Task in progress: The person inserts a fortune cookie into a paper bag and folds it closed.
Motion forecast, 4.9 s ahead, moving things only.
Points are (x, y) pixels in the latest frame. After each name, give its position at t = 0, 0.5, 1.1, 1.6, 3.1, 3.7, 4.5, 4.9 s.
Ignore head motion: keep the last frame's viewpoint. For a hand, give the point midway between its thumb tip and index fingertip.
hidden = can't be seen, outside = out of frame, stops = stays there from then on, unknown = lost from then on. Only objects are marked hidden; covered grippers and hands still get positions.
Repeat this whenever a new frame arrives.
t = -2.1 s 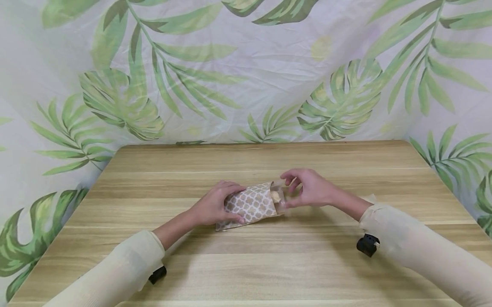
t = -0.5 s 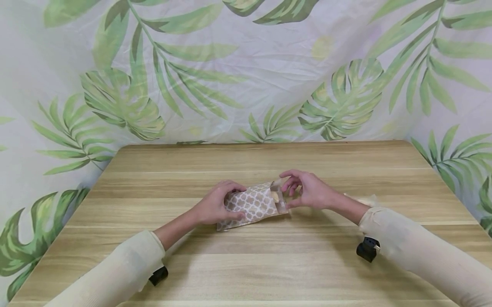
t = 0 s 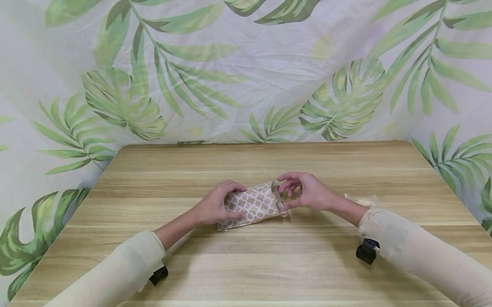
right hand: (272, 194) (269, 196) (267, 198) (266, 197) (285, 193) (313, 191) (340, 195) (344, 198)

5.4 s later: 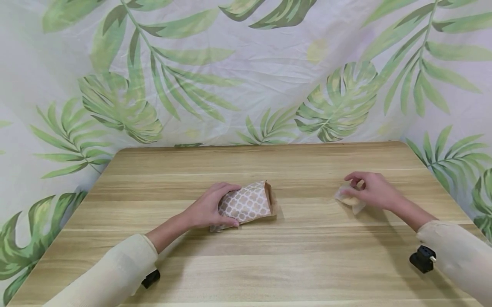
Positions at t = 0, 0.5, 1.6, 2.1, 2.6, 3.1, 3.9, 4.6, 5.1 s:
fortune cookie in clear wrapper: (351, 199) (330, 198) (320, 201) (318, 202) (315, 202) (306, 198) (288, 193) (276, 194) (278, 194)
right hand: (332, 186) (320, 189) (318, 197) (316, 199) (313, 199) (304, 195) (287, 189) (274, 188) (277, 188)

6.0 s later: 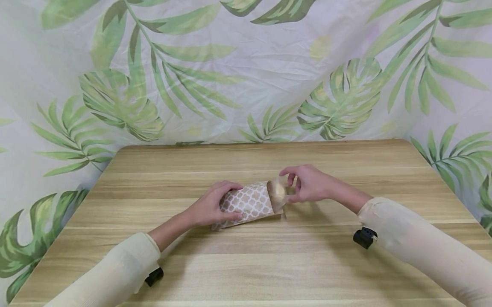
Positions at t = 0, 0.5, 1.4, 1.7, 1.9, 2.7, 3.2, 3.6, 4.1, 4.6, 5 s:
right hand: (275, 187) (271, 188) (271, 189) (272, 191) (272, 191) (268, 192) (267, 189) (266, 191) (264, 193) (261, 195) (259, 195)

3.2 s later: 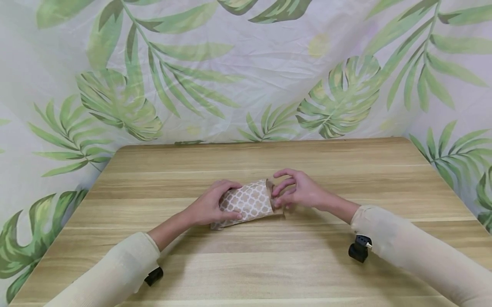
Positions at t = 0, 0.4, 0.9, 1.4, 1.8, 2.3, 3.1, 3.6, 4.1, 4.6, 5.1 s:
patterned brown paper bag: (246, 203) (246, 203) (247, 204) (245, 203) (245, 203) (246, 203) (243, 215) (252, 220) (260, 218) (269, 195) (269, 184)
left hand: (233, 200) (233, 200) (234, 204) (235, 202) (233, 201) (234, 202) (232, 191) (239, 193) (246, 187) (247, 174) (248, 177)
right hand: (266, 189) (265, 190) (263, 193) (259, 194) (257, 194) (259, 191) (271, 190) (268, 188) (267, 183) (273, 166) (277, 164)

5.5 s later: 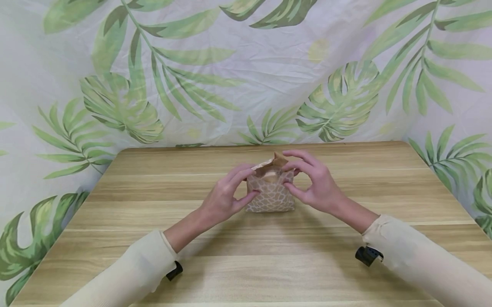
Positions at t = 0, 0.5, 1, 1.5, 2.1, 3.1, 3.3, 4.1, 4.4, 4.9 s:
patterned brown paper bag: (271, 187) (270, 188) (271, 189) (270, 189) (270, 191) (270, 195) (270, 195) (271, 203) (272, 206) (271, 209)
left hand: (249, 182) (248, 183) (250, 186) (251, 183) (256, 174) (255, 175) (255, 175) (251, 178) (250, 181) (249, 183)

